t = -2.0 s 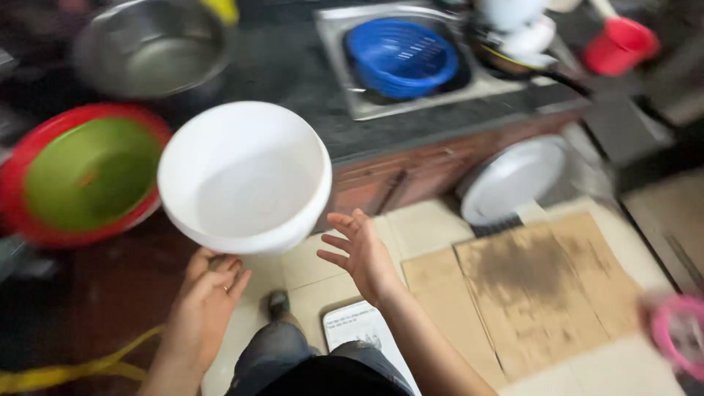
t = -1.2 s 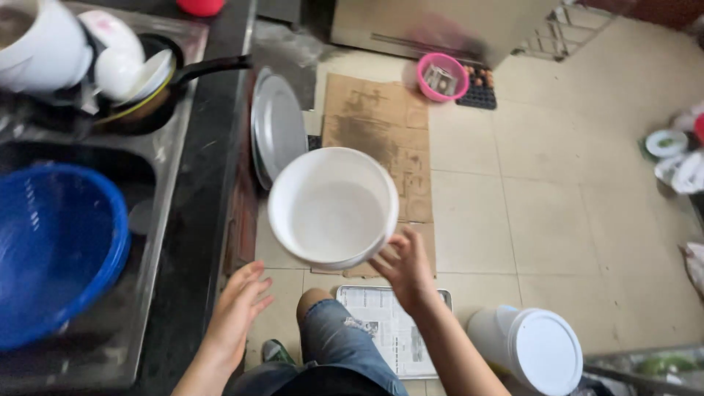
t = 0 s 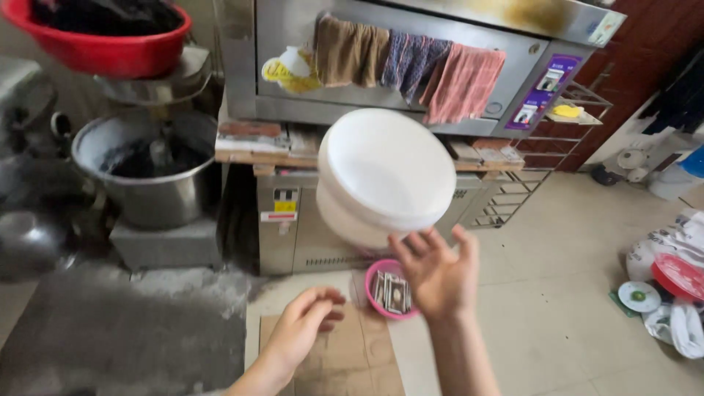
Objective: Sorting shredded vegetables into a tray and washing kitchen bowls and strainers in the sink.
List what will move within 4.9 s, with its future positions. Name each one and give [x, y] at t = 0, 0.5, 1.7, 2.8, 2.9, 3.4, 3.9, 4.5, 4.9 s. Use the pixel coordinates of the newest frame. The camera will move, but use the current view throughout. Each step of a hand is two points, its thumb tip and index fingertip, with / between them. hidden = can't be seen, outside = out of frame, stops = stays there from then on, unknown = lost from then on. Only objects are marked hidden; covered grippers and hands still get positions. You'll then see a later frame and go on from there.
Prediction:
white plastic bucket: [385, 179] [565, 2] hidden hidden hidden hidden hidden hidden hidden
left hand: [326, 307]/[340, 301] [372, 248]/[386, 244] [162, 118]/[153, 120] [109, 122]/[100, 133] [116, 148]/[107, 161] [116, 353]/[105, 368] outside outside outside
right hand: [455, 232]/[422, 220] [699, 0]/[665, 1] [186, 72]/[179, 65] outside/[1, 151] outside outside outside outside unknown

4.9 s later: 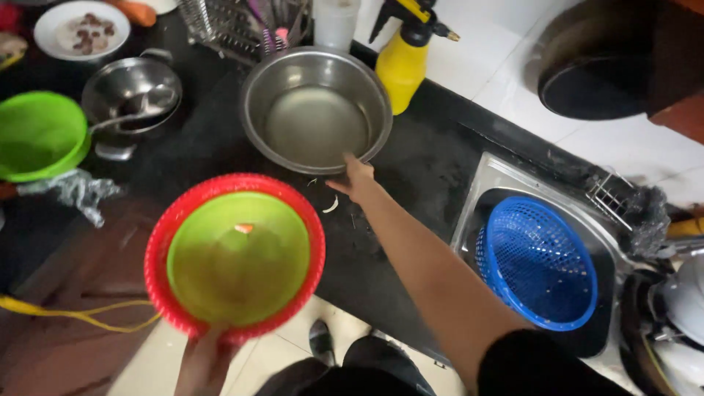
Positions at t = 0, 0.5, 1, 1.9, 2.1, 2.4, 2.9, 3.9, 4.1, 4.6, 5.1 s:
nested green bowl, red strainer and pink bowl: [235, 257] hidden hidden [426, 187] stops
large stainless steel basin: [316, 111] [357, 151] [444, 230] [466, 245] [460, 244] [446, 241] [591, 291] stops
blue plastic colander: [538, 263] [538, 263] [538, 263] [538, 263] [562, 262] [599, 261] [586, 268] [590, 273] [590, 275] [564, 272] [558, 270]
right hand: [346, 154]/[345, 162] [391, 206]/[401, 198] [482, 295]/[479, 289] [543, 322]/[553, 298] [569, 321]/[569, 309] [628, 318]/[629, 315] [675, 299]/[660, 300] [673, 358]/[680, 354] [674, 342]/[674, 336] [664, 250]/[642, 256] [639, 240]/[630, 237]

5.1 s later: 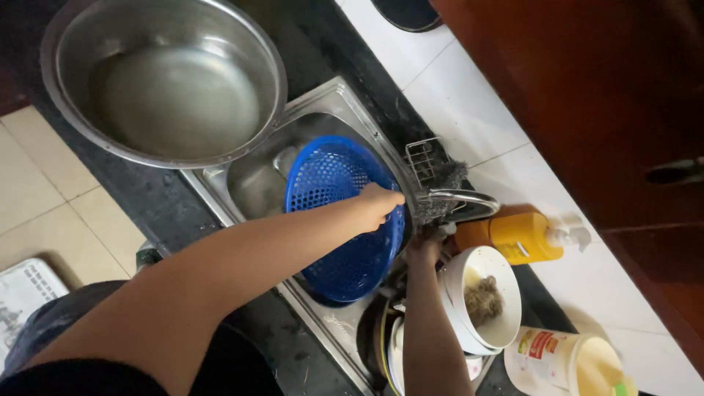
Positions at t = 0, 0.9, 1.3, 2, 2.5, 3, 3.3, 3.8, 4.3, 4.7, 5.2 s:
blue plastic colander: [343, 219] [331, 198] [321, 205] [329, 224] [324, 215] [321, 216] [316, 212] [323, 210] [324, 210] [344, 223] [347, 243]
left hand: [402, 199]/[380, 193] [392, 173]/[366, 168] [376, 195]/[358, 188] [371, 177]/[368, 177] [362, 181]/[363, 180] [343, 190]/[349, 186] [328, 191]/[339, 179] [346, 200]/[371, 193] [328, 187]/[355, 178] [362, 234]/[382, 233] [394, 231]/[380, 218]
right hand: [437, 228]/[433, 224] [402, 232]/[378, 232] [399, 216]/[381, 210] [365, 184]/[381, 165] [355, 196]/[382, 184] [407, 210]/[406, 215] [401, 214]/[398, 209] [405, 215]/[403, 218] [411, 221]/[414, 220] [394, 261]/[393, 251] [381, 255]/[377, 251]

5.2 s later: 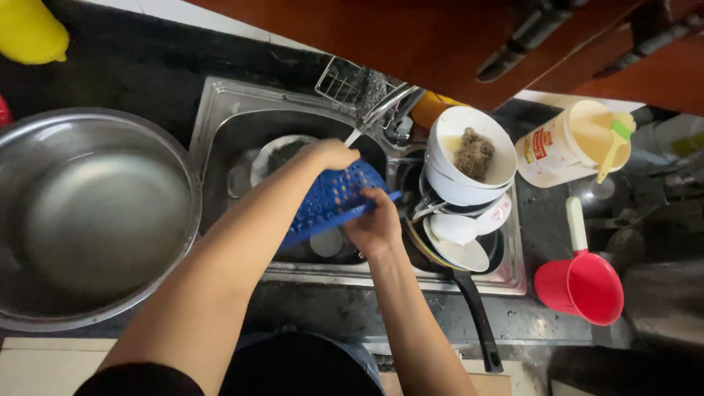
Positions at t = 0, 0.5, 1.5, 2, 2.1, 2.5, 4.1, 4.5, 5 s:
blue plastic colander: [333, 201] [320, 200] [300, 185] [295, 188] [305, 184] [311, 178] [316, 202] [331, 212] [337, 211]
left hand: [361, 157]/[344, 155] [363, 170]/[344, 145] [250, 158]/[253, 137] [260, 163]/[262, 134] [271, 150]/[285, 130] [265, 144]/[272, 130] [226, 271]/[213, 233] [235, 281]/[225, 221] [235, 272]/[220, 218]
right hand: [363, 189]/[358, 188] [370, 129]/[344, 131] [377, 128]/[359, 133] [358, 131]/[339, 126] [353, 122]/[342, 127] [385, 131]/[366, 129] [384, 183]/[369, 170] [393, 193]/[386, 189] [401, 195]/[399, 200]

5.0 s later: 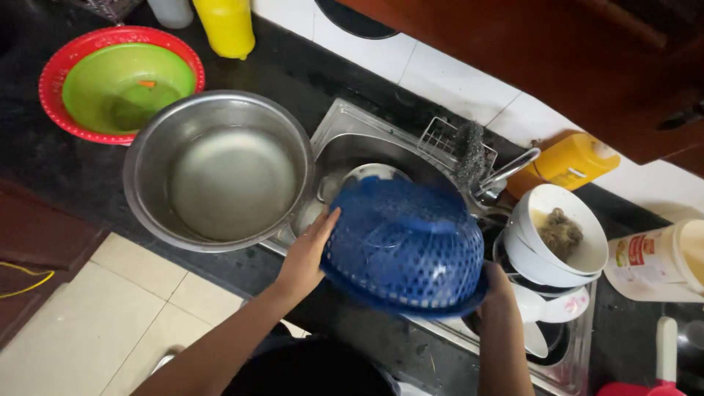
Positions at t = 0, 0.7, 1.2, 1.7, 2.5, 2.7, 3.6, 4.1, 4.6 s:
large stainless steel basin: [219, 171] [219, 171] [219, 171] [217, 166] [338, 193] [343, 178] [368, 200] [383, 223] [388, 229]
blue plastic colander: [404, 247] [286, 148] [53, 27] [155, 110] stops
curved chrome faucet spout: [512, 167] [512, 167] [512, 167] [512, 167] [512, 167] [512, 167] [514, 152] [507, 153] [507, 153]
left hand: [325, 258]/[337, 207] [226, 239]/[233, 232] [90, 94]/[102, 106] [161, 106]/[153, 121] [327, 181]/[328, 155] [340, 190]/[359, 153] [330, 206]/[321, 173] [336, 248]/[328, 213] [343, 250]/[334, 209]
right hand: [477, 252]/[473, 257] [447, 206]/[434, 192] [330, 207]/[326, 201] [307, 201]/[328, 204] [380, 243]/[382, 247] [387, 249]/[389, 252] [462, 186]/[486, 164] [508, 191]/[506, 197] [498, 188]/[496, 198]

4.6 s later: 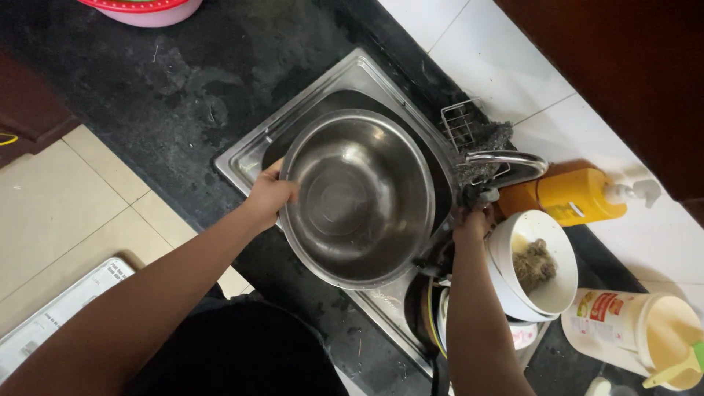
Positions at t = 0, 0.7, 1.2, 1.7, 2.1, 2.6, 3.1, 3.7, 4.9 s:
large stainless steel basin: [356, 199] [334, 174] [324, 166] [324, 160] [338, 163] [332, 147] [336, 152] [349, 168] [428, 225]
left hand: [295, 202]/[301, 158] [285, 200]/[290, 158] [289, 211]/[296, 175] [296, 211]/[303, 186] [298, 209]/[301, 181] [295, 204]/[300, 169] [298, 211]/[303, 173] [285, 196]/[285, 145] [376, 183]/[371, 179]
right hand: [487, 197]/[482, 207] [438, 188]/[447, 190] [394, 171]/[382, 161] [372, 181]/[374, 187] [301, 192]/[308, 192] [333, 224]/[335, 222] [381, 214]/[388, 195] [350, 244]/[347, 238] [422, 269]/[437, 272]

